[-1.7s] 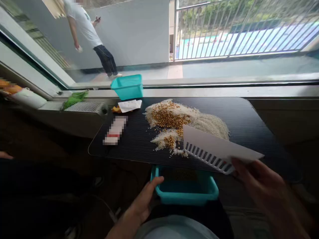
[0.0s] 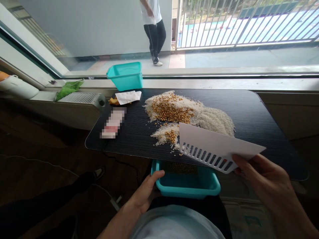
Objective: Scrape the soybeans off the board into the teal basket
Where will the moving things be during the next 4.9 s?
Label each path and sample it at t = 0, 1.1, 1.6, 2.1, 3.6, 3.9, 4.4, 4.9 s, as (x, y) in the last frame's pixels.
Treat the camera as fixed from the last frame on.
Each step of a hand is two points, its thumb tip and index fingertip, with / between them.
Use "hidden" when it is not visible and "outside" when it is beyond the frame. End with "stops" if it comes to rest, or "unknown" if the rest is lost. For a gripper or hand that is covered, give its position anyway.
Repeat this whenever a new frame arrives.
white slotted plastic scraper: (215, 147) (201, 150) (234, 140) (189, 152) (203, 140) (200, 141) (184, 145) (149, 141)
teal plastic basket: (186, 180) (184, 179) (183, 180) (178, 179) (177, 176) (173, 176) (168, 173) (153, 170)
left hand: (163, 170)/(167, 170) (162, 170)/(165, 169) (160, 169)/(164, 171) (153, 169)/(159, 169) (155, 169)/(159, 168) (151, 169)/(156, 168) (146, 168)/(152, 167) (133, 167)/(138, 168)
right hand: (231, 155)/(230, 149) (214, 160)/(213, 158) (244, 152)/(245, 151) (204, 159)/(203, 154) (215, 149)/(215, 144) (211, 150)/(210, 148) (197, 153)/(196, 150) (163, 143)/(164, 146)

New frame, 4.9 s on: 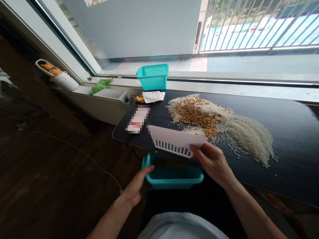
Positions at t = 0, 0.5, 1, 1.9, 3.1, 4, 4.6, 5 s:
white slotted plastic scraper: (175, 141) (238, 153) (235, 155) (236, 154) (248, 146) (249, 157) (239, 153) (233, 151)
teal plastic basket: (172, 172) (187, 180) (193, 182) (193, 182) (202, 187) (199, 187) (197, 185) (196, 184)
left hand: (154, 165)/(157, 166) (165, 170)/(168, 172) (170, 172)/(173, 173) (170, 172)/(173, 172) (179, 174)/(181, 173) (176, 170)/(180, 172) unknown
right hand: (190, 147)/(190, 149) (253, 166)/(254, 163) (249, 166)/(249, 162) (252, 168)/(252, 163) (262, 159)/(263, 159) (274, 172)/(267, 167) unknown

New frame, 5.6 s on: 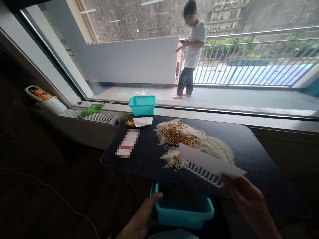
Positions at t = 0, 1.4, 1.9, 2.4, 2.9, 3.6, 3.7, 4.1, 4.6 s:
white slotted plastic scraper: (208, 165) (206, 175) (208, 171) (210, 167) (212, 163) (214, 178) (214, 169) (201, 158) (198, 162)
teal plastic basket: (182, 206) (186, 207) (188, 202) (189, 202) (188, 204) (187, 206) (187, 207) (183, 203) (181, 202)
right hand: (221, 177)/(219, 174) (218, 184)/(217, 181) unknown

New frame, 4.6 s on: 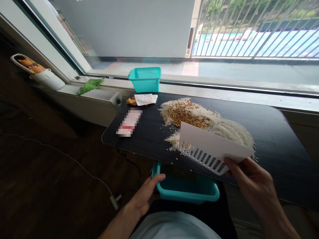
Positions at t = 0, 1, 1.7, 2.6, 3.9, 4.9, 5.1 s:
white slotted plastic scraper: (210, 147) (213, 148) (207, 149) (211, 149) (243, 159) (217, 142) (215, 143)
right hand: (224, 158)/(223, 157) (226, 157)/(226, 155) (222, 159)/(221, 156) (224, 159)/(224, 158) (256, 171)/(257, 168) (230, 153)/(230, 153) (227, 154)/(228, 154)

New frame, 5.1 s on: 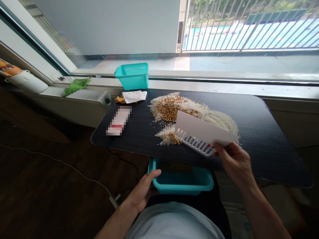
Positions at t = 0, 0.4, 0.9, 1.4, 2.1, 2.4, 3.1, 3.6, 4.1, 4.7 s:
white slotted plastic scraper: (202, 133) (215, 139) (222, 156) (203, 144) (151, 138) (154, 140) (213, 148) (206, 136) (199, 137) (200, 146)
teal plastic basket: (181, 177) (183, 179) (181, 178) (174, 175) (154, 171) (156, 173) (180, 180) (185, 181) (183, 180) (178, 177)
left hand: (160, 169)/(164, 168) (162, 170)/(165, 169) (160, 169)/(163, 170) (154, 167)/(157, 169) (134, 164)/(138, 165) (135, 166)/(141, 166) (157, 171)/(160, 171) (162, 172)/(165, 171) (160, 171)/(163, 170) (157, 169)/(160, 170)
right hand: (212, 142)/(214, 142) (226, 149)/(228, 145) (236, 165)/(237, 161) (215, 152)/(216, 147) (164, 141)/(164, 139) (169, 144)/(169, 142) (224, 158)/(226, 153) (217, 147)/(218, 148) (211, 145)/(212, 146) (213, 154)/(213, 151)

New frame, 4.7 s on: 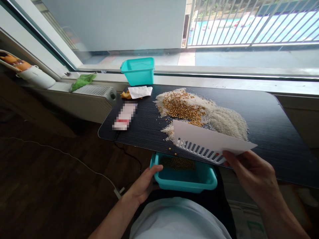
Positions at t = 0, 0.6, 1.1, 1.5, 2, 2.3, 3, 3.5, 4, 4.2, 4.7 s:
white slotted plastic scraper: (208, 142) (191, 140) (208, 136) (207, 137) (202, 139) (190, 145) (220, 133) (204, 130) (208, 134) (214, 137) (206, 138)
teal plastic basket: (183, 173) (175, 168) (176, 169) (181, 171) (180, 170) (176, 170) (179, 170) (181, 171) stops
left hand: (163, 164)/(165, 165) (156, 161)/(158, 161) (157, 162)/(160, 163) (160, 164)/(163, 165) (160, 163)/(163, 164) (157, 163)/(159, 163) (159, 163)/(161, 165) stops
right hand: (222, 151)/(222, 147) (205, 148)/(204, 144) (222, 146)/(222, 145) (219, 146)/(219, 144) (216, 147)/(216, 145) (207, 150)/(206, 146) (231, 143)/(233, 143) (217, 138)/(218, 139) (221, 143)/(222, 143) (226, 147)/(226, 143) (220, 146)/(220, 145)

